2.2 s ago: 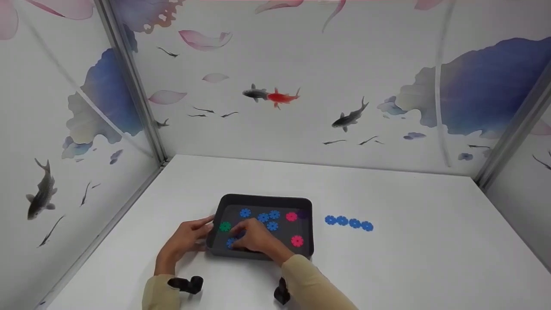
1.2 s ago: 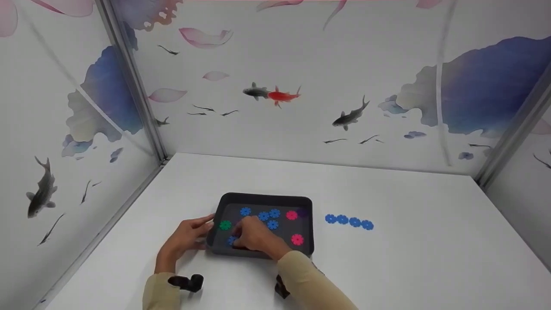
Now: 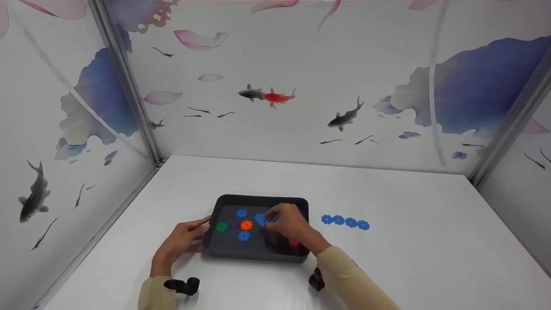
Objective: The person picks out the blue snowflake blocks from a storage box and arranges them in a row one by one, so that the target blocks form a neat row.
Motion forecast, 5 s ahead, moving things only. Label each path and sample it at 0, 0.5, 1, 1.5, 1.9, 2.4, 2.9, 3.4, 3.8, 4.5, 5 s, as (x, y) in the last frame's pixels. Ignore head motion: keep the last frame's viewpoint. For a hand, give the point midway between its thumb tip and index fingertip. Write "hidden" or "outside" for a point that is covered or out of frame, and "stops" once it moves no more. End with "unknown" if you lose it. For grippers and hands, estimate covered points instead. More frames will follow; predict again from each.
blue snowflake block: hidden (286, 211) (310, 205) (335, 208) (357, 211) (370, 220) (375, 226) stops
right hand: (269, 222) (292, 212) (315, 206) (340, 209) (362, 213) (375, 221) (380, 226) (377, 226) (364, 213) (311, 207) (282, 215)

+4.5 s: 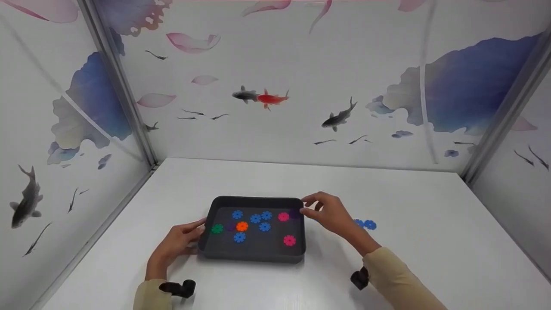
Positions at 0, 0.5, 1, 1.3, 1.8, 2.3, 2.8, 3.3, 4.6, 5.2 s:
blue snowflake block: (239, 238) (239, 238) (239, 238) (239, 238) (239, 237) (239, 237) (237, 237) (237, 239) (242, 237) (270, 220)
right hand: (305, 207) (278, 215) (253, 227) (248, 236) (245, 238) (245, 237) (242, 239) (240, 240) (247, 239) (268, 221)

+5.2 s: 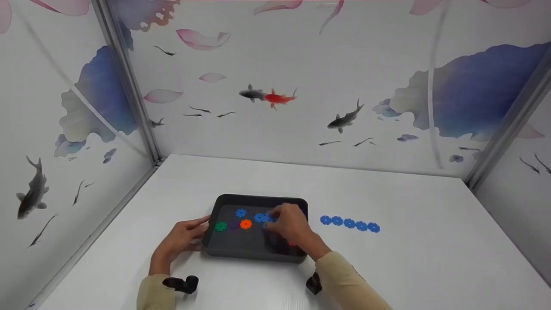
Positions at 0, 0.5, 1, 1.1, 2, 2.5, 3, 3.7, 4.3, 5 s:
blue snowflake block: (274, 219) (297, 206) (324, 206) (329, 207) (376, 216) (387, 224) (386, 228) stops
right hand: (272, 220) (301, 208) (326, 208) (332, 209) (377, 218) (388, 226) (389, 229) (386, 214) (346, 204) (304, 201)

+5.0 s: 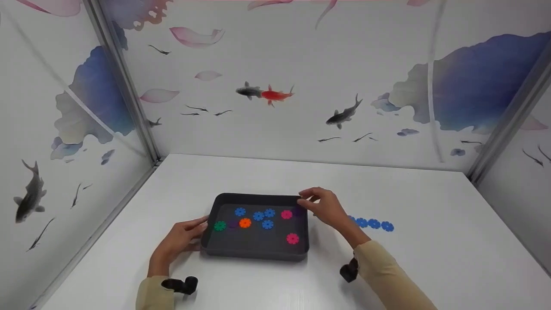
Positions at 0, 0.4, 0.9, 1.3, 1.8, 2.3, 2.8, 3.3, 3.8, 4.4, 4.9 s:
blue snowflake block: (268, 224) (268, 224) (268, 224) (268, 224) (266, 224) (267, 226) (267, 225) (272, 211) (300, 197) (339, 202) (366, 211)
right hand: (303, 199) (284, 198) (276, 208) (272, 219) (270, 224) (272, 227) (273, 226) (278, 213) (305, 199) (342, 204) (369, 213)

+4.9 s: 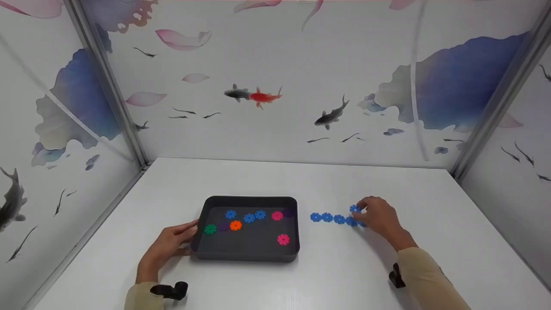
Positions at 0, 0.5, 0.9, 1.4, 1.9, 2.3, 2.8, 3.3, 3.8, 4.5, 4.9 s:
blue snowflake block: (355, 209) (373, 214) (386, 219) (387, 223) stops
right hand: (358, 211) (377, 216) (389, 222) (390, 225) (388, 222) (373, 210) (344, 206) (315, 201) (297, 201) (274, 206) (268, 210)

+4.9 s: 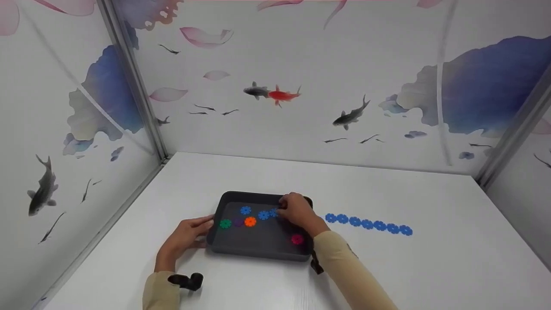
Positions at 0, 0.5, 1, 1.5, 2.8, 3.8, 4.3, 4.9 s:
blue snowflake block: (274, 213) (274, 212) (274, 212) (274, 213) (290, 205) (335, 202) (359, 206) (378, 208)
right hand: (283, 208) (279, 212) (278, 212) (278, 213) (293, 206) (337, 203) (361, 207) (380, 209)

